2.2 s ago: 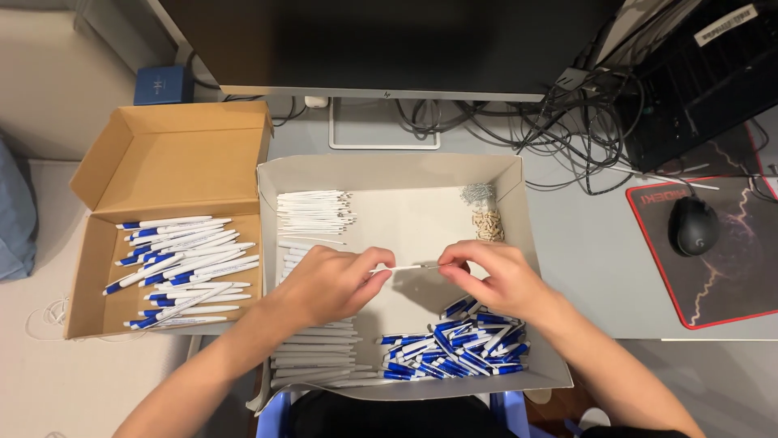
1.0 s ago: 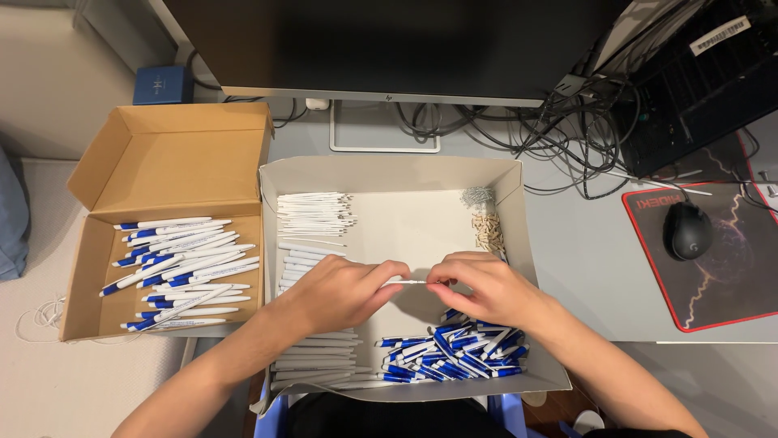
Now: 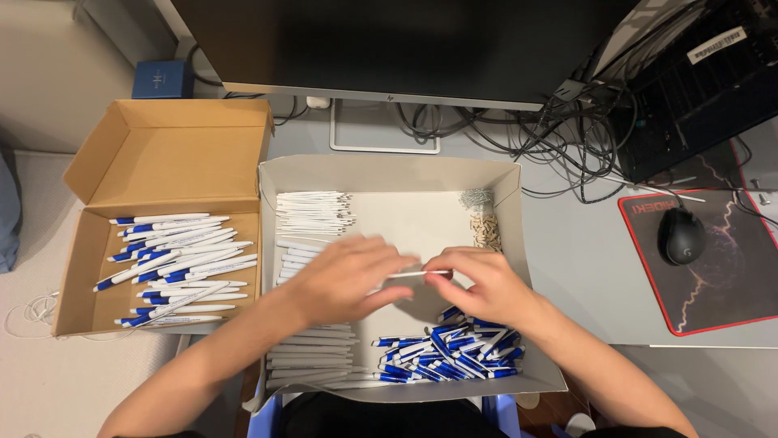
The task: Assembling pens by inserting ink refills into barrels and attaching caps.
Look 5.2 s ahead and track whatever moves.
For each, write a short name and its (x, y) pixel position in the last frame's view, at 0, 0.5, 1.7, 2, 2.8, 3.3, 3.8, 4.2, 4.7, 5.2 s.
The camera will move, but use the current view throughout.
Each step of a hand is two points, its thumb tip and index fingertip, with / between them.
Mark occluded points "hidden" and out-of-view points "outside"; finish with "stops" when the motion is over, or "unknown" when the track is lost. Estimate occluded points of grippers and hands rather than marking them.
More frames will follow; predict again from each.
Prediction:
thin white ink refill: (410, 275) (404, 269) (436, 258) (440, 266) (438, 260) hidden hidden hidden hidden hidden
white pen barrel: hidden hidden hidden (369, 234) (382, 247) (393, 270) (389, 268) (378, 262) stops
left hand: (410, 289)/(414, 267) (319, 253)/(314, 254) (340, 244)/(345, 231) (360, 233)/(370, 211) (365, 253)/(365, 239) (380, 278)/(394, 267) (378, 276)/(389, 272) (374, 276)/(382, 272) (372, 278)/(375, 274) (374, 279)/(373, 278)
right hand: (430, 274)/(419, 274) (438, 260)/(426, 265) (444, 263)/(452, 268) (442, 265)/(448, 264) (437, 257)/(428, 259) (455, 265)/(423, 258) (453, 245)/(444, 227) (479, 244)/(479, 246) (475, 259)/(479, 253) (463, 257)/(461, 256)

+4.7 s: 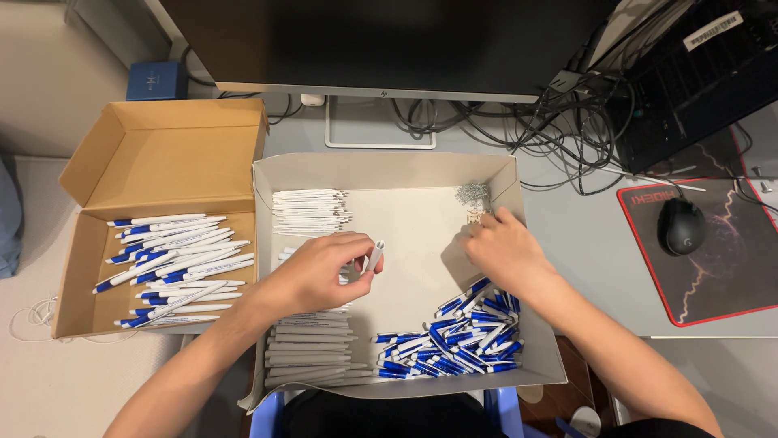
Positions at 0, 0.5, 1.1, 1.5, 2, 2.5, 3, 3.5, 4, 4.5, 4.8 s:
white pen barrel: (372, 259) (376, 259) (373, 251) (375, 251) (365, 243) (362, 242) (352, 238) (371, 242) (380, 253) (387, 265) (388, 267)
small beige click piece: hidden (455, 243) (408, 278) (404, 275) (398, 267) (397, 265) (392, 255) (409, 259) (408, 268) hidden hidden
blue and white pen cap: hidden hidden hidden hidden hidden (446, 304) (447, 255) (429, 269) (426, 273) stops
left hand: (369, 275)/(372, 271) (370, 276)/(370, 275) (398, 285)/(373, 277) (398, 276)/(383, 271) (383, 271)/(368, 265) (382, 267)/(363, 265) (380, 260)/(357, 259) (396, 265)/(389, 258) (398, 269)/(396, 263) (395, 261)/(386, 271) (398, 262)/(389, 269)
right hand: (473, 254)/(477, 248) (460, 252)/(459, 251) (415, 278)/(413, 266) (442, 264)/(435, 261) (454, 297)/(450, 291) (448, 310)/(448, 301) (437, 265)/(435, 259) (423, 277)/(415, 269) (418, 282)/(412, 272) stops

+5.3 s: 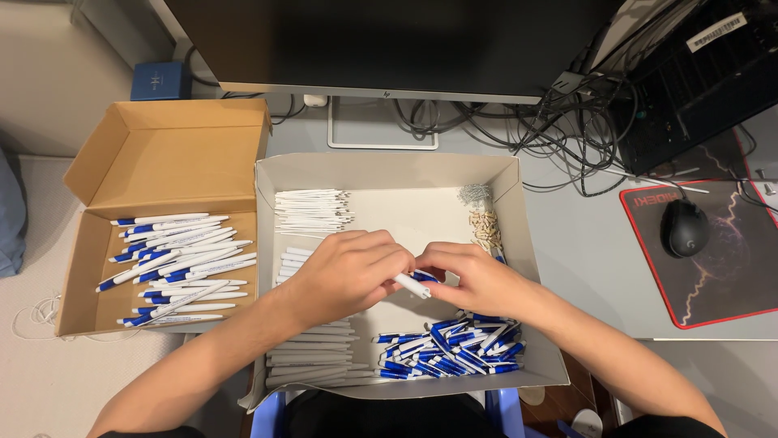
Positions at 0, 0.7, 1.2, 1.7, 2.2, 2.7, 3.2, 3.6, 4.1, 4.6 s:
white pen barrel: (393, 275) (365, 243) (377, 259) stops
blue and white pen cap: (425, 276) (433, 265) (439, 259) (437, 264) (429, 269) stops
left hand: (408, 272)/(395, 276) (388, 254)/(375, 252) (382, 262)/(386, 260) (388, 269)/(391, 265) (404, 277)/(407, 262) (399, 263)/(396, 259) (403, 275)/(408, 255) (395, 264)/(397, 261) (401, 275)/(411, 259) (395, 264)/(394, 262)
right hand: (419, 284)/(413, 276) (421, 272)/(412, 263) (428, 263)/(418, 251) (423, 269)/(412, 258) (422, 275)/(421, 278) (425, 277)/(416, 243) (431, 260)/(434, 280) (428, 278)/(414, 255) (429, 260)/(442, 283) (431, 272)/(418, 262)

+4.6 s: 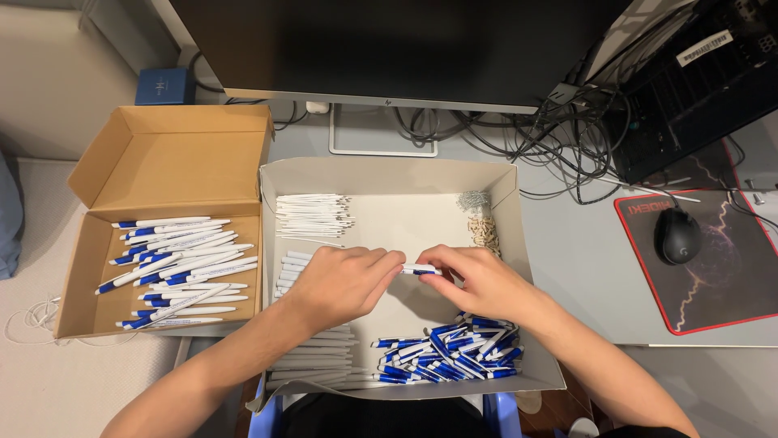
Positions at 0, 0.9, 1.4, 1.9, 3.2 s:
white pen barrel: (378, 268) (378, 268) (377, 268) (381, 273) (314, 223)
blue and white pen cap: (424, 270) (423, 270) (427, 270) (422, 275) (338, 181)
left hand: (395, 269)/(394, 267) (401, 272)/(406, 255) (399, 274)/(396, 265) (404, 280)/(420, 257) (317, 230)/(318, 218)
right hand: (430, 276)/(418, 266) (431, 272)/(422, 271) (424, 288)/(419, 272) (427, 272)/(437, 292) (436, 260)/(429, 260)

